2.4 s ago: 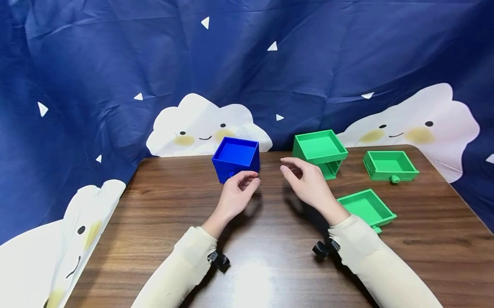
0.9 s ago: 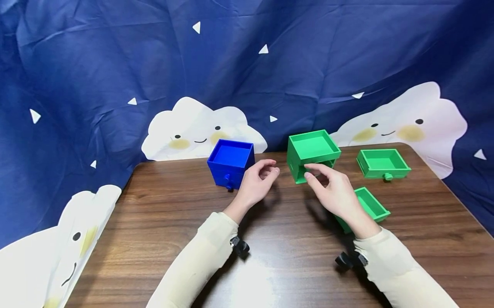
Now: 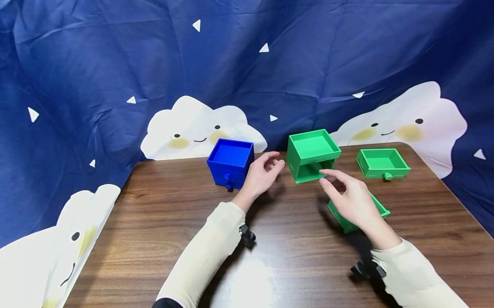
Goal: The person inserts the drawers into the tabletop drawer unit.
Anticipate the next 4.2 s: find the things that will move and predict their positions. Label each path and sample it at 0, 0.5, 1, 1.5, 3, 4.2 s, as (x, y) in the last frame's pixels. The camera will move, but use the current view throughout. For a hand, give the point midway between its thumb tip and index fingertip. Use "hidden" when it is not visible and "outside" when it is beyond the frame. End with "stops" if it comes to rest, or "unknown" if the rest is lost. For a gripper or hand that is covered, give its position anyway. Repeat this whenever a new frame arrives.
left hand: (287, 158) (291, 154) (295, 149) (300, 145) (304, 143) (304, 143)
right hand: (325, 176) (338, 179) (350, 186) (364, 195) (388, 218) (376, 227)

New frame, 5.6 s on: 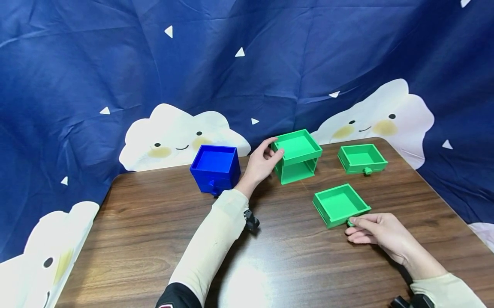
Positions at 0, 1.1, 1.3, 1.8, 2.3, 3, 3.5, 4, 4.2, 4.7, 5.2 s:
green plastic drawer with knob: (340, 205) (330, 197) (327, 195) (321, 191) (313, 187) (308, 186) (307, 185) (306, 184) (305, 184) (304, 181) (303, 177)
right hand: (353, 223) (342, 213) (340, 210) (333, 204) (324, 202) (319, 199) (320, 198) (317, 197) (316, 198) (314, 194) (311, 189)

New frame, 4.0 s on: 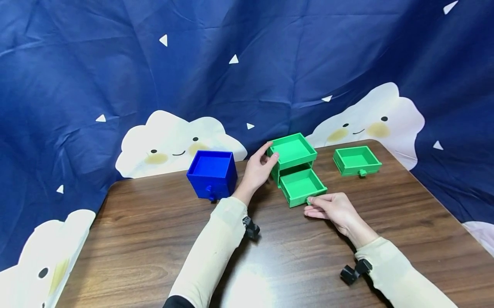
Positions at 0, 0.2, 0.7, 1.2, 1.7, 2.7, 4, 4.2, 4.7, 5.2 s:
green plastic drawer with knob: (302, 187) (301, 187) (300, 184) (298, 180) (296, 177) (294, 174) stops
right hand: (313, 200) (313, 200) (310, 197) (308, 192) (305, 188) (300, 181) (306, 184) (308, 184) (316, 183) (324, 181)

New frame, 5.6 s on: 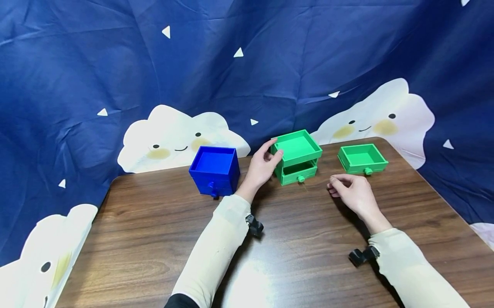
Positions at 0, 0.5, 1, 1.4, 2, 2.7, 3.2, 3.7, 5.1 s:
right hand: (336, 178) (344, 177) (352, 175) (358, 174) (368, 172) (376, 171) stops

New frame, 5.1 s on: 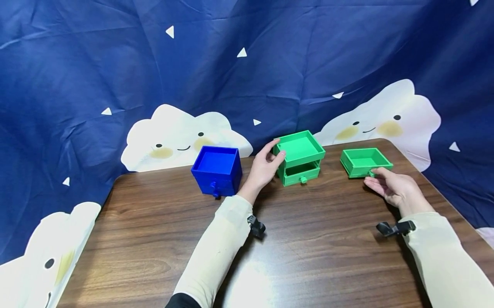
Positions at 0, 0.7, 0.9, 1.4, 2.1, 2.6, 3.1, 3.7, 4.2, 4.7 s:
green plastic drawer with knob: (366, 163) (363, 166) (363, 168) (359, 173) (352, 177) (342, 180) (335, 180) (325, 181) (317, 180) (311, 181)
right hand: (377, 171) (375, 179) (374, 181) (371, 187) (364, 194) (355, 195) (348, 196) (337, 196) (329, 195) (324, 195)

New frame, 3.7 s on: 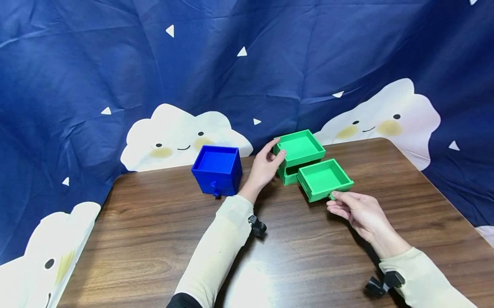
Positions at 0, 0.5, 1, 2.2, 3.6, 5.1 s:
green plastic drawer with knob: (325, 180) (318, 179) (312, 180) (312, 177) (306, 171) (303, 167)
right hand: (337, 195) (330, 194) (324, 194) (324, 189) (315, 179) (310, 169)

